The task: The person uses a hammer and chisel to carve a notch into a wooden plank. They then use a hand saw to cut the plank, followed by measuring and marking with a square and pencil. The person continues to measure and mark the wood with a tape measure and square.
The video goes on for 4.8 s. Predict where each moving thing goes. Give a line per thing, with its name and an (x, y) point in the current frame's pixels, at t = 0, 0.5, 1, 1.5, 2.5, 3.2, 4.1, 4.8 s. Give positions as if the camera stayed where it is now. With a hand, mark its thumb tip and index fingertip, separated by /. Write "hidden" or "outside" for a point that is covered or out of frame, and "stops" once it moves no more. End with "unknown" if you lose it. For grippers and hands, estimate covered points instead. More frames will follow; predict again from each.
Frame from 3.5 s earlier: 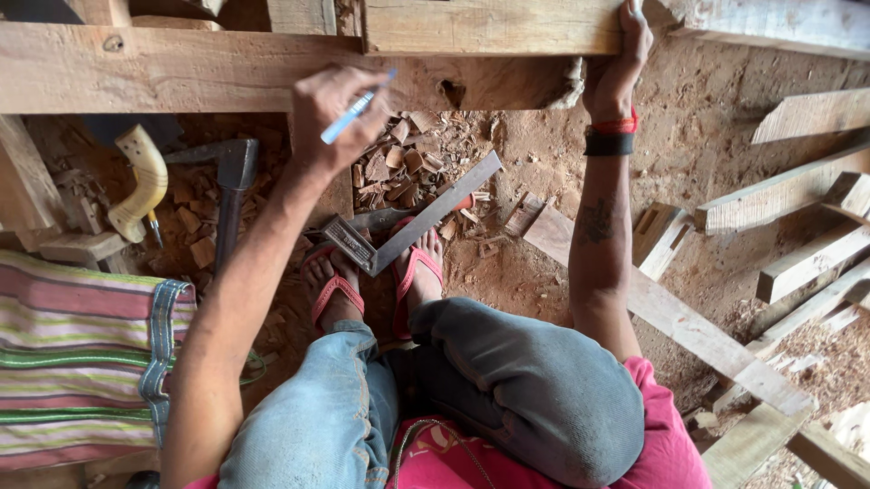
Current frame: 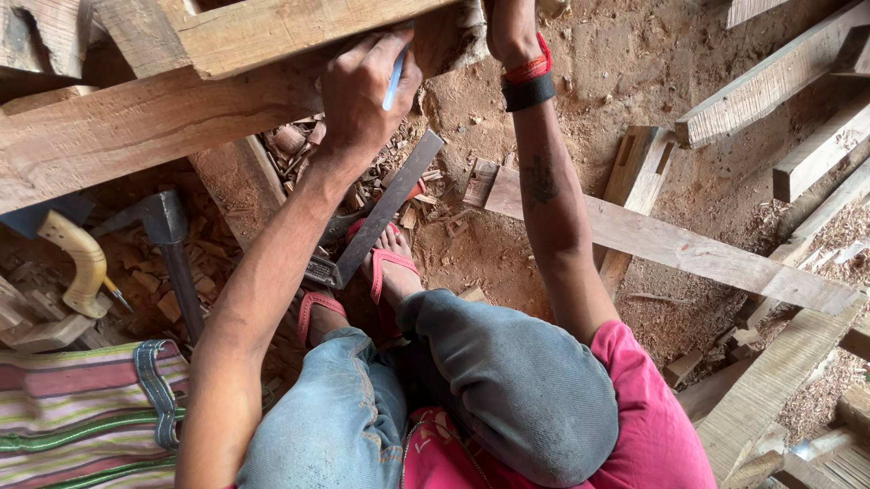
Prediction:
blue pen: (394, 79) (376, 151) (281, 247) (325, 269) (309, 315) (342, 218) (296, 195) (300, 81)
metal try square: (378, 220) (378, 220) (378, 220) (376, 224) (382, 251) (369, 104) (350, 89) (353, 92)
left hand: (419, 31)/(416, 7) (395, 119)/(397, 95) (293, 239)/(291, 216) (325, 282)/(335, 264) (346, 375)/(343, 280) (365, 227)/(360, 199) (317, 190)/(324, 168) (307, 85)/(308, 98)

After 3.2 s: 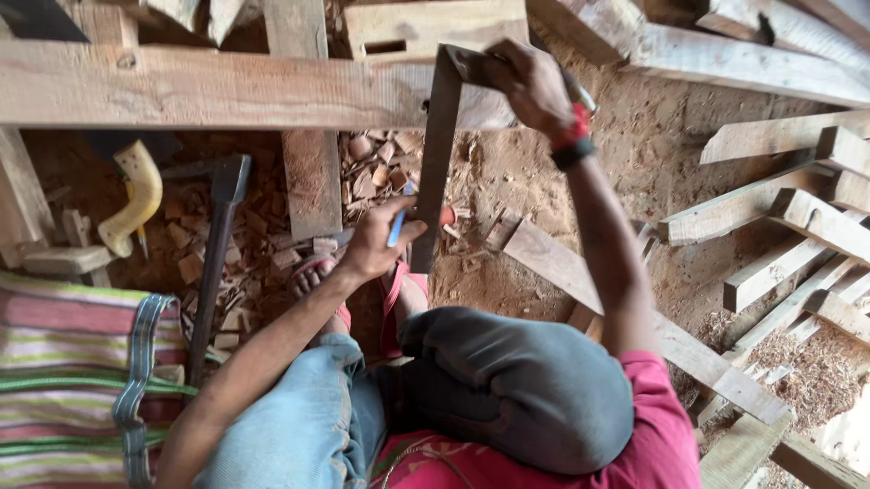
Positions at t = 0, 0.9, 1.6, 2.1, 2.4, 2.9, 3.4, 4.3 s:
blue pen: (401, 215) (373, 182) (421, 92) (410, 40) (408, 119) (394, 145) (378, 177) (274, 178)
metal try square: (439, 136) (435, 112) (436, 116) (434, 116) (406, 166) (411, 160) (421, 131) (385, 116)
left hand: (420, 225)/(419, 203) (397, 181)/(398, 169) (427, 96)/(421, 106) (413, 56)/(408, 72) (448, 148)/(441, 149) (484, 160)/(471, 161) (394, 156)/(378, 164) (250, 149)/(292, 143)
right hand: (489, 65)/(488, 62) (449, 62)/(456, 15) (448, 62)/(457, 20) (445, 61)/(454, 18) (441, 97)/(450, 63) (454, 93)/(468, 62) (440, 67)/(451, 25) (396, 61)/(409, 18)

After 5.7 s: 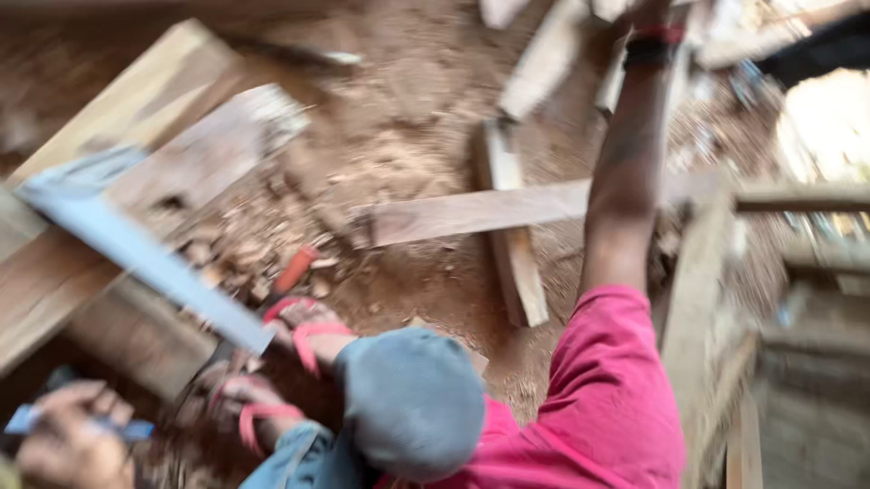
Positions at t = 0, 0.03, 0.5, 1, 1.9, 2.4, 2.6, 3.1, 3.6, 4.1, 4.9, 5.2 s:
blue pen: (79, 425) (85, 427) hidden hidden (211, 287) (178, 309) (197, 333) (215, 340) (225, 260) (202, 310) (325, 231) (356, 216)
metal try square: (129, 251) (129, 251) (129, 251) (129, 251) (158, 233) (87, 208) (150, 193) (119, 226) outside outside (231, 167) (239, 168)
left hand: (53, 375)/(100, 380) (53, 365)/(99, 370) (209, 183)/(228, 204) (108, 313)/(137, 308) (247, 269)/(208, 276) (182, 294)/(170, 278) (213, 311)/(180, 280) (225, 325)/(205, 304) (119, 360)/(45, 310) (107, 284)/(57, 259) (166, 145)/(134, 99) (165, 138)/(147, 98)

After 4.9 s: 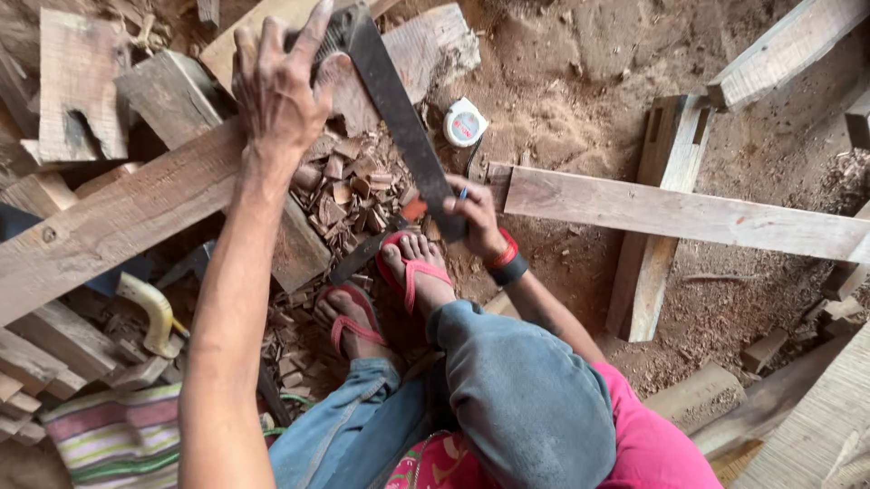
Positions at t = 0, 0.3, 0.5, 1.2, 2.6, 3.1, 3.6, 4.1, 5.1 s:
blue pen: (462, 194) (499, 187) (519, 160) (546, 76) (462, 119) (436, 71) (524, 6) (494, 13) outside
metal try square: (394, 106) (399, 105) (399, 105) (402, 103) (402, 103) (403, 102) (343, 106) (184, 294) (174, 231)
long wooden beam: (183, 186) (183, 186) (183, 186) (183, 186) (183, 186) (183, 186) (183, 186) (177, 200) (165, 155)
left hand: (338, 66)/(319, 6) (337, 54)/(331, 7) (342, 55)/(334, 6) (330, 52)/(335, 10) (381, 132)/(337, 8) (387, 134)/(337, 8) (276, 63)/outside (86, 308)/(87, 315) (112, 266)/(110, 264)
right hand: (451, 204)/(432, 182) (508, 166)/(495, 139) (536, 139)/(532, 114) (533, 118)/(552, 86) (435, 106)/(428, 95) (409, 57)/(395, 41) (506, 21)/(494, 10) outside outside

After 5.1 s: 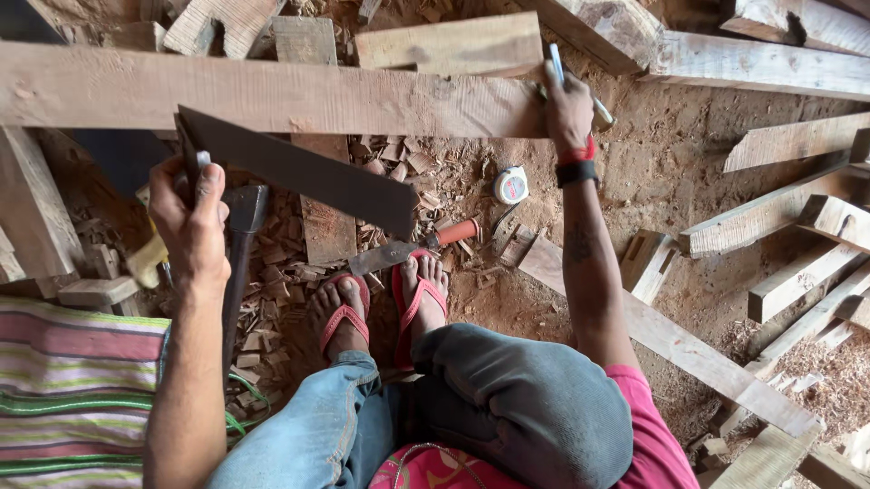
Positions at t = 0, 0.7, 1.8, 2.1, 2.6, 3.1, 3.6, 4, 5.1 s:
blue pen: (556, 65) (391, 186) (309, 85) (316, 134) (315, 129) (314, 133) (313, 135) (315, 131) (423, 184)
metal try square: (279, 163) (526, 193) (508, 100) (445, 141) (442, 124) stops
long wooden beam: (272, 98) (245, 92) (262, 95) (273, 115) (283, 104) stops
left hand: (215, 166)/(202, 164) (399, 206)/(368, 169) (288, 111)/(296, 46) (290, 112)/(301, 86) (292, 109)/(305, 80) (289, 112)/(303, 84) (287, 116)/(302, 85) (303, 138)/(304, 82) (438, 198)/(424, 161)
right hand: (553, 62)/(549, 85) (415, 226)/(381, 205) (568, 62)/(580, 44) (482, 100)/(494, 54) (461, 112)/(474, 60) stops

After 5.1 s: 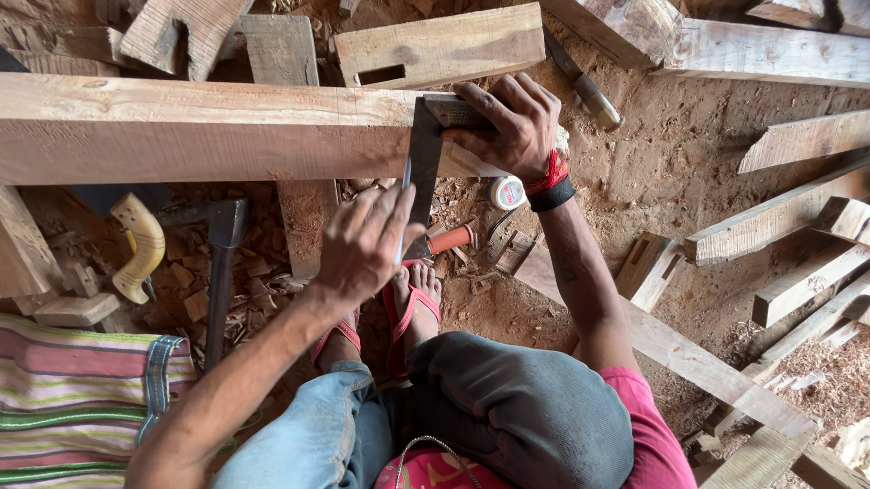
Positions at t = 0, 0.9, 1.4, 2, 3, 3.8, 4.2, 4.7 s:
blue pen: (404, 211) (277, 107) (282, 123) (274, 132) (252, 127) (256, 90) (429, 77) (592, 64)
metal try square: (426, 152) (375, 163) (369, 164) (368, 163) (377, 173) (494, 123) (202, 250) (93, 126)
long wooden beam: (252, 132) (233, 129) (218, 137) (209, 137) (276, 148) (271, 130) stops
left hand: (421, 225)/(405, 186) (317, 136)/(298, 108) (316, 149)/(305, 122) (325, 158)/(305, 127) (294, 172)/(270, 126) (314, 127)/(287, 90) (291, 197)/(315, 186) (245, 181)/(279, 181)
right hand: (443, 139)/(461, 84) (398, 135)/(415, 79) (393, 142)/(407, 80) (389, 139)/(405, 83) (397, 146)/(417, 92) (473, 124)/(452, 115) (325, 217)/(325, 165) (562, 71)/(577, 84)

